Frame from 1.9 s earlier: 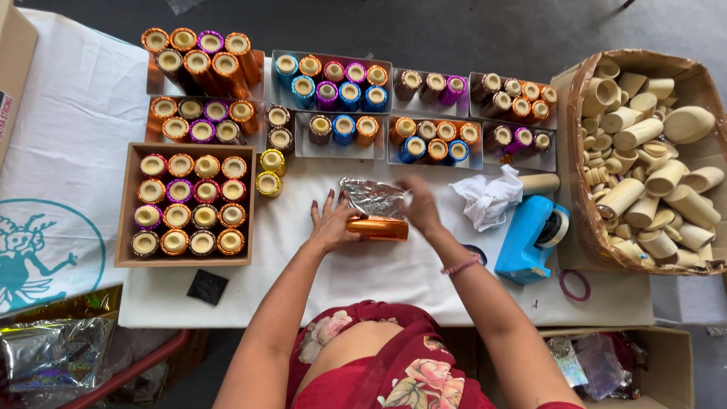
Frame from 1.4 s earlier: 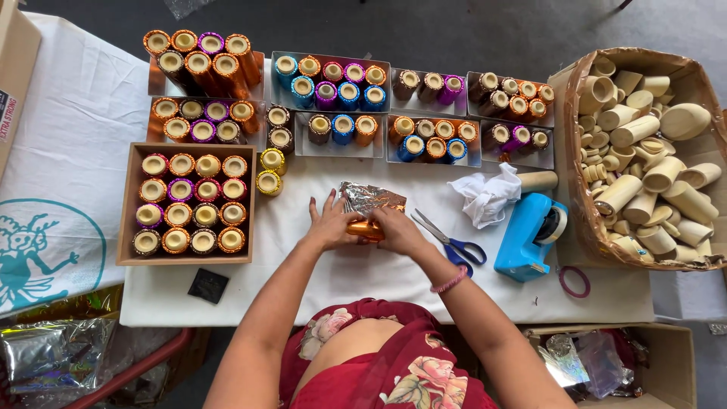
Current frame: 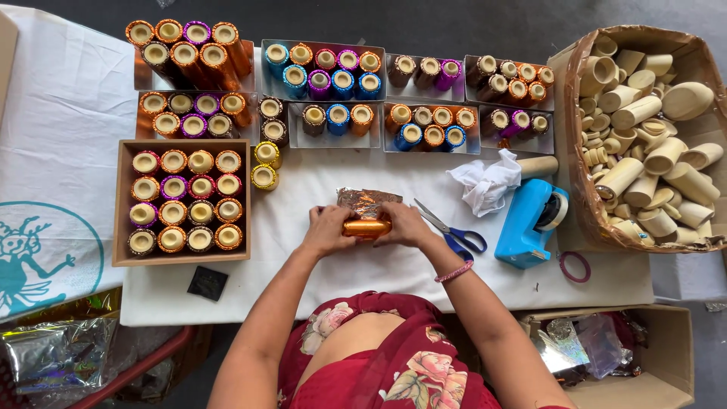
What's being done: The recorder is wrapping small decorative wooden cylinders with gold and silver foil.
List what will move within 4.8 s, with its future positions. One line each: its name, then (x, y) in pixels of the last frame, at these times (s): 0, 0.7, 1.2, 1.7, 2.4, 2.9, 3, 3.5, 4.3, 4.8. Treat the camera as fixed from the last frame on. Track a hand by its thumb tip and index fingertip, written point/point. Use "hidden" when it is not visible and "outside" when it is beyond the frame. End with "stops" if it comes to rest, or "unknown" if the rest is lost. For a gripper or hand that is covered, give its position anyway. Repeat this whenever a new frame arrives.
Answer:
wooden cylinder in orange-gold foil: (366, 228) (368, 205) (373, 183) (365, 194) (368, 204) (376, 200) (379, 199) (380, 200) (375, 199) (368, 205)
left hand: (357, 240)/(354, 217) (361, 214)/(362, 200) (353, 179)/(360, 171) (350, 192)/(358, 179) (354, 211)/(356, 204) (354, 203)/(356, 201) (356, 203)/(358, 201) (354, 204)/(365, 195) (357, 204)/(360, 200) (360, 215)/(361, 211)
right hand: (375, 246)/(380, 215) (374, 202)/(368, 192) (371, 202)/(372, 176) (375, 200)/(367, 176) (376, 207)/(370, 201) (527, 226)/(548, 218) (546, 233)/(557, 234) (541, 241)/(537, 239) (512, 265)/(512, 265) (379, 216)/(387, 193)

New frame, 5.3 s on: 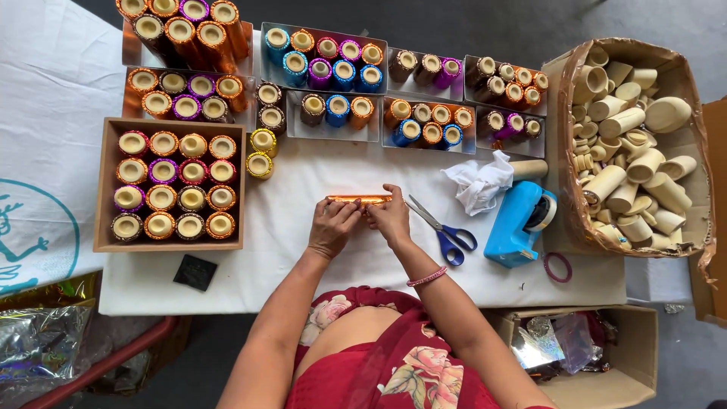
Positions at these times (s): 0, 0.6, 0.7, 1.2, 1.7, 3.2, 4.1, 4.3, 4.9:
wooden cylinder in orange-gold foil: (360, 201) (363, 204) (362, 204) (351, 204) (382, 210) (378, 228) (376, 219) (375, 219) (372, 215)
left hand: (353, 217)/(359, 207) (353, 214)/(358, 207) (353, 216)/(358, 210) (346, 205)/(339, 196) (378, 217)/(369, 190) (386, 226)/(382, 213) (365, 230)/(363, 207) (372, 233)/(366, 209) (367, 222)/(364, 206)
right hand: (368, 205)/(384, 187) (372, 216)/(377, 183) (369, 219)/(367, 184) (360, 226)/(370, 198) (391, 230)/(388, 208) (393, 213)/(399, 219) (378, 231)/(394, 190) (377, 223)/(394, 187) (388, 216)/(388, 197)

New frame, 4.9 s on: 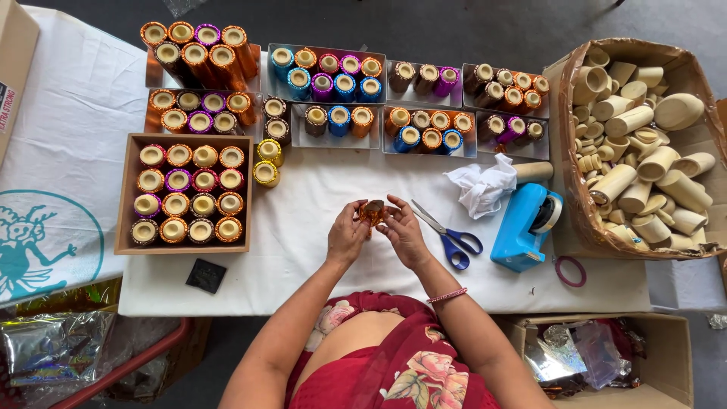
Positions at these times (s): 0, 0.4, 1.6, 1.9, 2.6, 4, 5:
left hand: (368, 220)/(364, 205) (373, 219)/(366, 202) (370, 222)/(373, 211) (372, 222)/(372, 211) (367, 224)/(374, 211) (373, 230)/(381, 217) (378, 228)/(383, 214)
right hand: (387, 214)/(388, 196) (380, 213)/(386, 197) (384, 205)/(379, 196) (373, 221)/(373, 202) (377, 222)/(374, 216) (391, 206)/(394, 198) (552, 252)/(546, 249)

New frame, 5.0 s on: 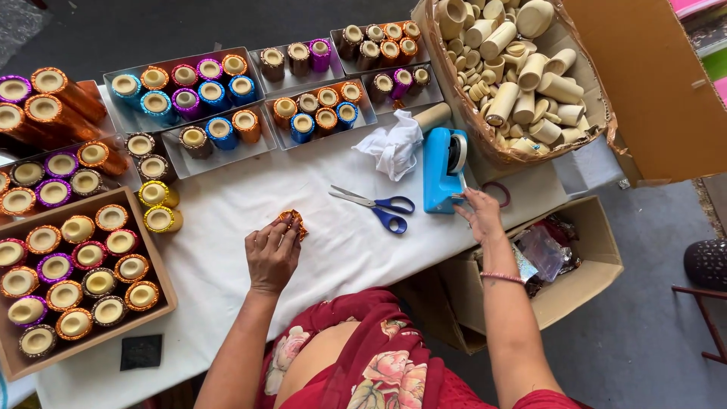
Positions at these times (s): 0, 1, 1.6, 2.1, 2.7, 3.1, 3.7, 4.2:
left hand: (296, 237)/(295, 222) (292, 239)/(271, 214) (294, 243)/(277, 219) (303, 249)/(289, 228) (307, 242)/(270, 214) (282, 228)/(231, 202) (294, 248)/(275, 226) (298, 239)/(277, 222)
right hand: (468, 191)/(464, 189) (299, 228)/(292, 206) (293, 232)/(299, 201) (315, 220)/(318, 200) (316, 231)/(320, 208) (314, 227)/(323, 201) (284, 253)/(281, 241) (283, 240)/(284, 232)

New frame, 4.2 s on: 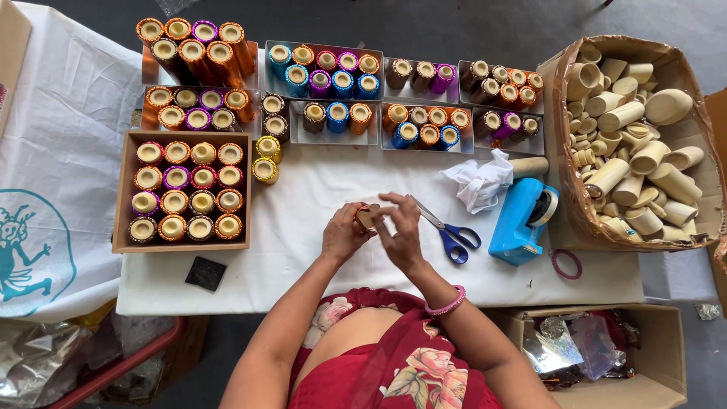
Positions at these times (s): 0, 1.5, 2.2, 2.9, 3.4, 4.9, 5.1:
left hand: (375, 227)/(364, 206) (370, 232)/(360, 197) (370, 214)/(366, 196) (372, 215)/(366, 198) (372, 214)/(369, 201) (368, 238)/(356, 224) (368, 235)/(358, 223)
right hand: (370, 221)/(374, 215) (369, 232)/(390, 209) (380, 215)/(385, 207) (389, 210)/(394, 204) (375, 224)/(382, 213) (384, 233)/(375, 224) (376, 233)/(370, 224)

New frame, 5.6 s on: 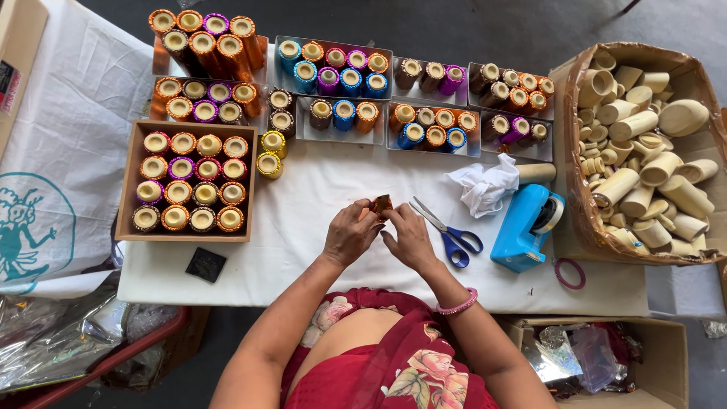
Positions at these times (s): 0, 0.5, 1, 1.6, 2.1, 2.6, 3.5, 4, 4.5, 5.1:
right hand: (386, 235)/(383, 213) (385, 228)/(385, 218) (383, 229)/(384, 218) (380, 210)/(382, 207) (383, 211)/(385, 206) (382, 207)/(384, 203) (382, 219)/(379, 208) (538, 174)/(551, 159) (578, 156)/(593, 148) (600, 120)/(604, 121)

